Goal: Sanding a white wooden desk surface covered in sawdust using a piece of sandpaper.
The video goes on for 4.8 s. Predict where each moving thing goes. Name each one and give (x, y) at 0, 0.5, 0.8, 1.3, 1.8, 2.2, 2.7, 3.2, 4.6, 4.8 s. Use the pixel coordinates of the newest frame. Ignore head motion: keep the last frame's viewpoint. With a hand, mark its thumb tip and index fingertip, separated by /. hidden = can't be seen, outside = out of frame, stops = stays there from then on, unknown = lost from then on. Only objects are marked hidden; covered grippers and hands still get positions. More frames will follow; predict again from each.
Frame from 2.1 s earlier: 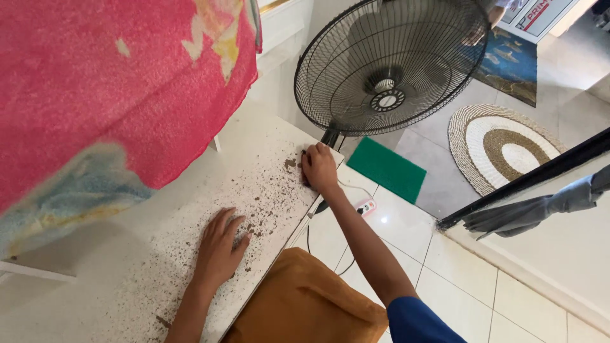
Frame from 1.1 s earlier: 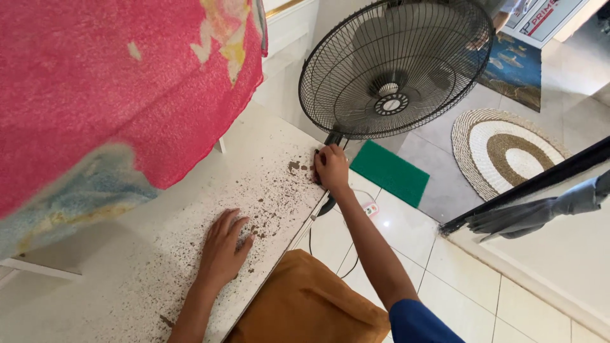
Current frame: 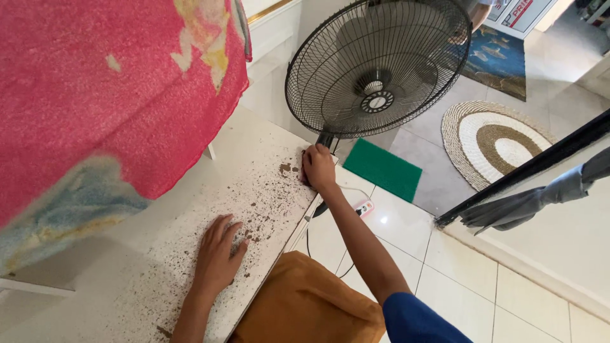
maroon and black sandpaper: (306, 169) (291, 217) (297, 189) (289, 183) (275, 200) (300, 162) (241, 222) (209, 177) (230, 167) (226, 171)
left hand: (246, 241)/(239, 223) (247, 241)/(240, 222) (247, 241)/(239, 222) (246, 240)/(238, 221) (247, 241)/(240, 223) (249, 241)/(242, 223) (232, 232)/(221, 213) (236, 234)/(229, 220) (244, 238)/(237, 225) (243, 239)/(236, 225)
right hand: (305, 154)/(308, 154) (286, 206)/(289, 204) (293, 177)/(295, 175) (286, 172)/(289, 168) (269, 190)/(272, 186) (297, 149)/(301, 145) (224, 220)/(222, 208) (197, 172)/(201, 165) (222, 157)/(226, 155) (220, 162)/(221, 161)

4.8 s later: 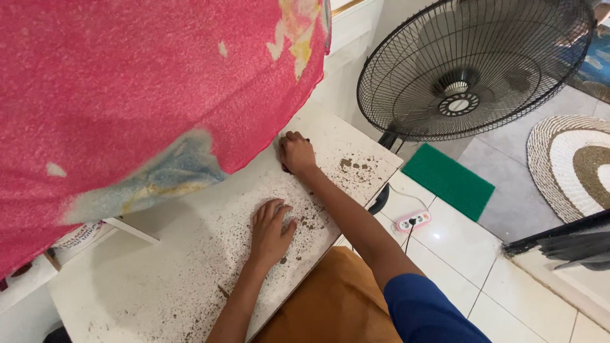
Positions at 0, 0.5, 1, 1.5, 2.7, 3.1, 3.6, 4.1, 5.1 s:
maroon and black sandpaper: (286, 155) (270, 172) (247, 218) (252, 215) (330, 216) (259, 188) (306, 223) (224, 193) (192, 210)
left hand: (295, 221)/(290, 207) (284, 213)/(284, 208) (226, 203)/(226, 201) (271, 216)/(254, 194) (335, 237)/(336, 207) (266, 187)/(259, 172) (315, 238)/(314, 212) (237, 190)/(222, 173) (209, 207)/(190, 187)
right hand: (282, 147)/(283, 146) (261, 163)/(264, 160) (239, 215)/(237, 207) (291, 152)/(293, 142) (292, 152)/(294, 139) (292, 152)/(294, 139) (291, 150)/(292, 137) stops

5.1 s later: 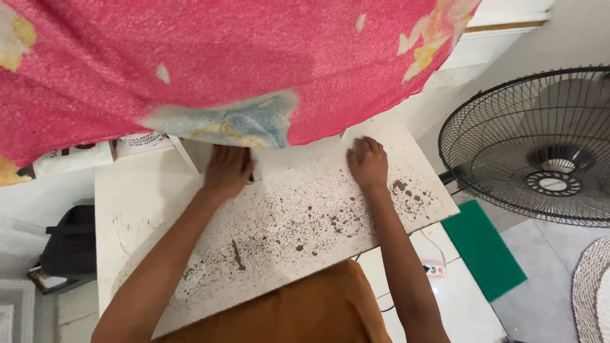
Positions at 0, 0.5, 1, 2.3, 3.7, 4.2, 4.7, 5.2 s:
maroon and black sandpaper: (238, 160) (332, 226) (361, 232) (324, 246) (246, 191) (225, 176) (220, 156) (227, 187)
left hand: (254, 166)/(246, 139) (342, 247)/(349, 215) (365, 260)/(377, 231) (327, 276)/(339, 246) (254, 197)/(253, 180) (245, 181)/(232, 161) (247, 162)/(227, 146) (256, 198)/(237, 180)

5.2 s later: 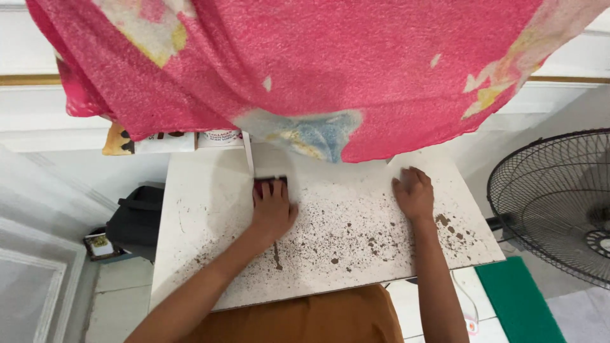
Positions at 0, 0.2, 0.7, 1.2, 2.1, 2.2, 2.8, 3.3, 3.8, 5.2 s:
maroon and black sandpaper: (271, 191) (266, 210) (274, 172) (270, 192) (269, 165) (268, 176) (282, 251) (251, 186) (249, 200) (253, 205)
left hand: (295, 206)/(280, 186) (294, 230)/(277, 209) (309, 191)/(284, 165) (298, 214)/(277, 183) (298, 182)/(278, 154) (297, 197)/(276, 165) (306, 298)/(293, 251) (279, 210)/(261, 177) (282, 223)/(260, 189) (284, 233)/(269, 197)

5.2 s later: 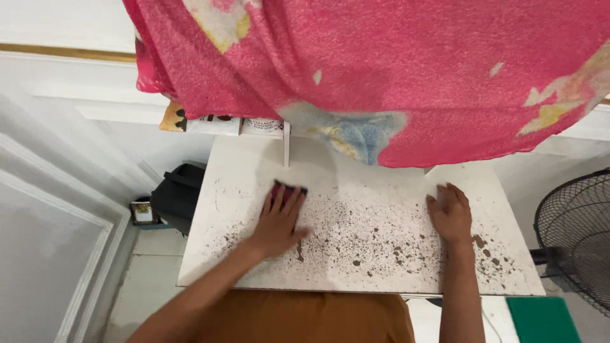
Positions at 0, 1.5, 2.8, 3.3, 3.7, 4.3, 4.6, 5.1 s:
maroon and black sandpaper: (286, 197) (243, 147) (225, 151) (219, 151) (218, 203) (223, 160) (227, 150) (220, 157)
left hand: (312, 229)/(303, 192) (279, 172)/(257, 136) (257, 164)/(239, 135) (248, 156)/(218, 136) (244, 231)/(228, 195) (253, 182)/(236, 152) (247, 169)/(240, 142) (247, 175)/(232, 149)

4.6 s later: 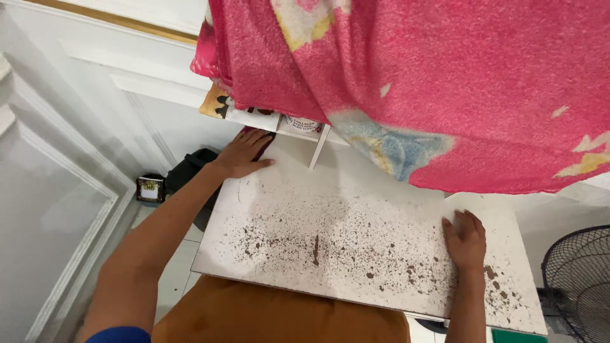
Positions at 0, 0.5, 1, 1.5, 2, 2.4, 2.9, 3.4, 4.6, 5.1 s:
maroon and black sandpaper: (255, 140) (247, 146) (227, 232) (245, 177) (257, 140) (261, 141) (259, 140) (265, 144) (266, 142) (261, 144)
left hand: (271, 162)/(268, 134) (270, 167)/(260, 140) (255, 268)/(245, 225) (266, 205)/(259, 172) (274, 158)/(269, 134) (274, 157)/(262, 127) (275, 154)/(258, 126) (282, 157)/(260, 129) (280, 157)/(264, 131) (278, 157)/(259, 128)

